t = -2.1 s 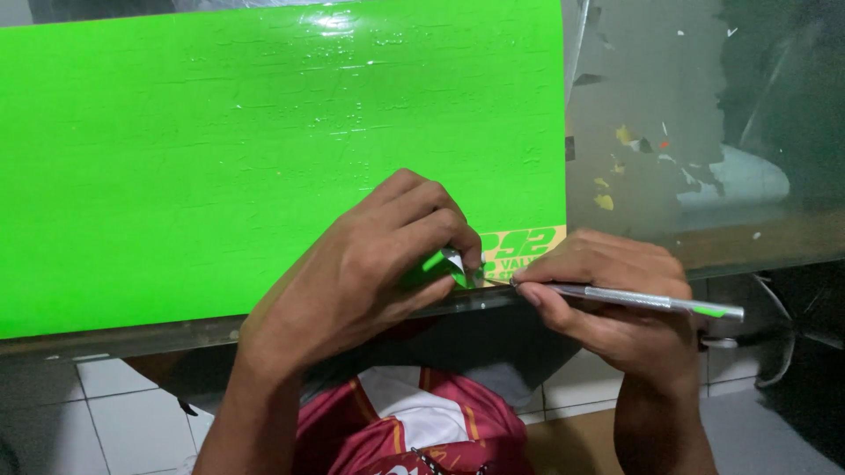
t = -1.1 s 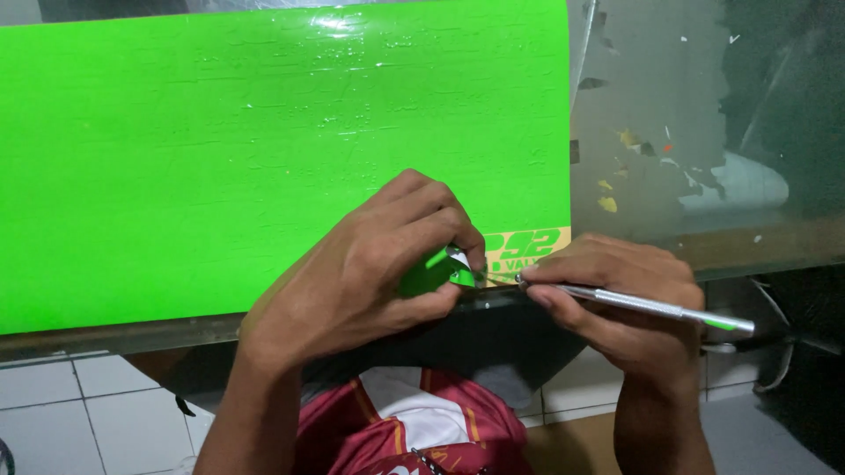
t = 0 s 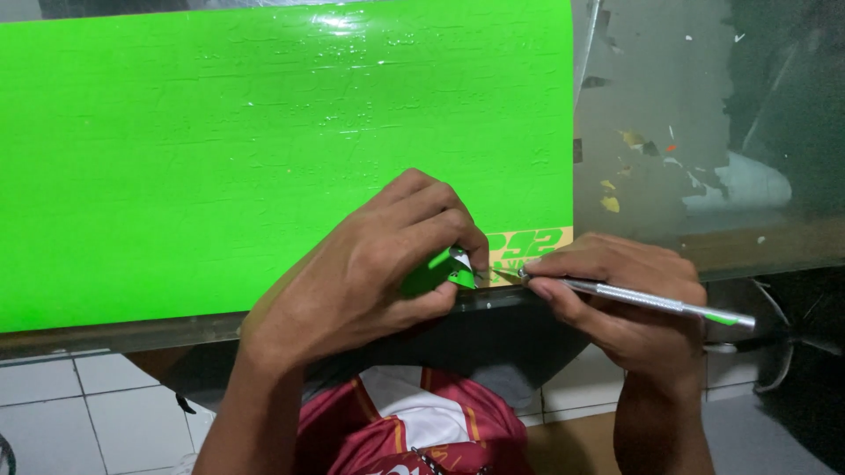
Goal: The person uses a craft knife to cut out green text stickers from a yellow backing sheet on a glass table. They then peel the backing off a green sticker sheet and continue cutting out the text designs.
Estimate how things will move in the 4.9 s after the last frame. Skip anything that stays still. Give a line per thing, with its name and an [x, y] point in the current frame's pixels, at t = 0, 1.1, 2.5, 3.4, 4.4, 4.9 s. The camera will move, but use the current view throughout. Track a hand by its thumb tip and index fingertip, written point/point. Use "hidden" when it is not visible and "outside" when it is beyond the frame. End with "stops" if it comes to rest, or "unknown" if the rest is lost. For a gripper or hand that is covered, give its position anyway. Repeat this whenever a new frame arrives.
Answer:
silver craft knife: [626, 297] [582, 341] [591, 348] [607, 294] [599, 301] [578, 295]
peeled strip of green vinyl: [449, 270] [443, 269] [434, 277] [415, 283] stops
left hand: [460, 286]/[476, 266] [443, 287]/[467, 265] [426, 299]/[459, 274] [423, 295]/[432, 267] [421, 311]/[427, 273] [426, 317]/[430, 273]
right hand: [533, 282]/[532, 272] [532, 321]/[510, 295] [560, 324]/[535, 291] [540, 252]/[520, 264] [533, 260]/[513, 264] [507, 269]/[493, 270]

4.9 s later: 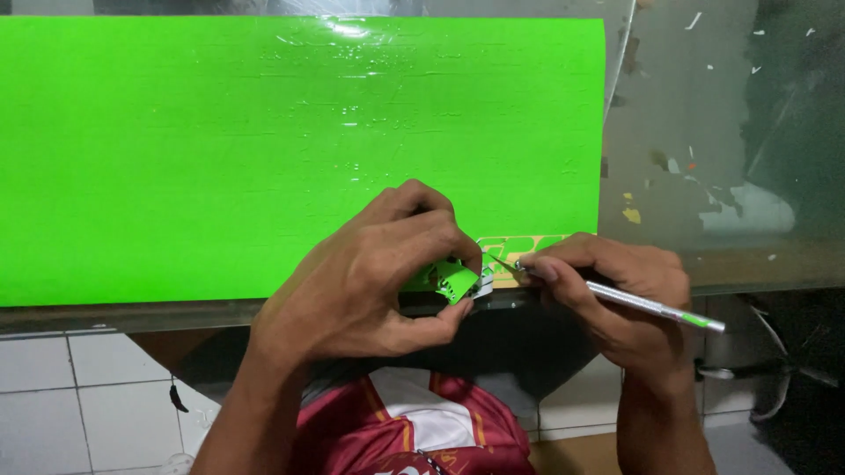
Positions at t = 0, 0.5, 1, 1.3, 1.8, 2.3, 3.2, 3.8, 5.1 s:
silver craft knife: [609, 293] [610, 308] [607, 309] [597, 310] [595, 313] [594, 311] [594, 310] [599, 311] [592, 312]
peeled strip of green vinyl: [457, 278] [451, 284] [441, 287] [432, 292] [424, 295] [432, 293] [445, 284] [443, 284] [434, 284]
left hand: [466, 305]/[474, 264] [464, 305]/[469, 277] [468, 304]/[450, 298] [475, 308]/[441, 304] [468, 305]/[429, 304] [469, 317]/[449, 303] [466, 325]/[461, 303] [457, 322]/[447, 306] [436, 325]/[439, 301]
right hand: [542, 265]/[527, 268] [544, 278]/[529, 282] [542, 278]/[530, 279] [533, 290]/[523, 280] [534, 293]/[522, 286] [533, 294]/[521, 285] [533, 288]/[522, 284] stops

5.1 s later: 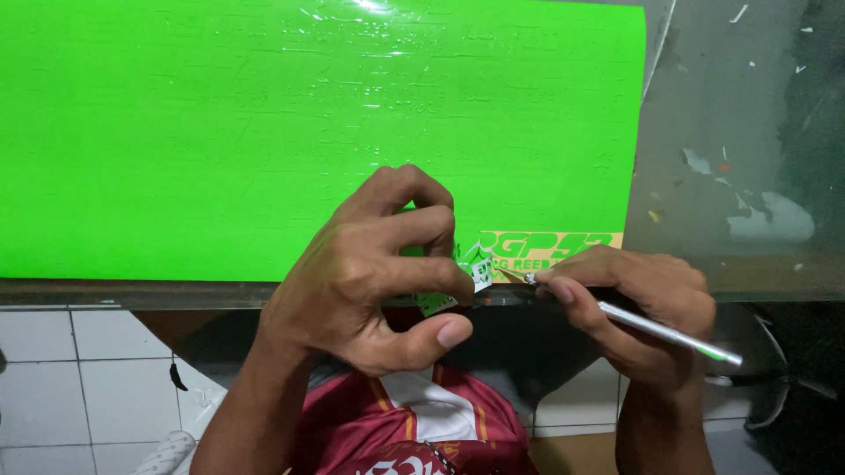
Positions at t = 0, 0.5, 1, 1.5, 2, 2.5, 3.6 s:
silver craft knife: [619, 314] [619, 312] [636, 375] [579, 384] [604, 369] [662, 350] [602, 287]
peeled strip of green vinyl: [462, 277] [458, 277] [438, 312] [400, 335] [429, 319] [424, 294] [420, 279]
left hand: [466, 320]/[465, 295] [467, 316]/[460, 294] [476, 337]/[442, 322] [468, 360]/[439, 332] [457, 329]/[426, 305] [440, 304]/[438, 280] [426, 292]/[432, 269]
right hand: [556, 281]/[546, 283] [556, 281]/[543, 280] [615, 364]/[558, 307] [550, 355]/[512, 306] [581, 351]/[534, 299] [590, 304]/[558, 295] [518, 258]/[525, 288]

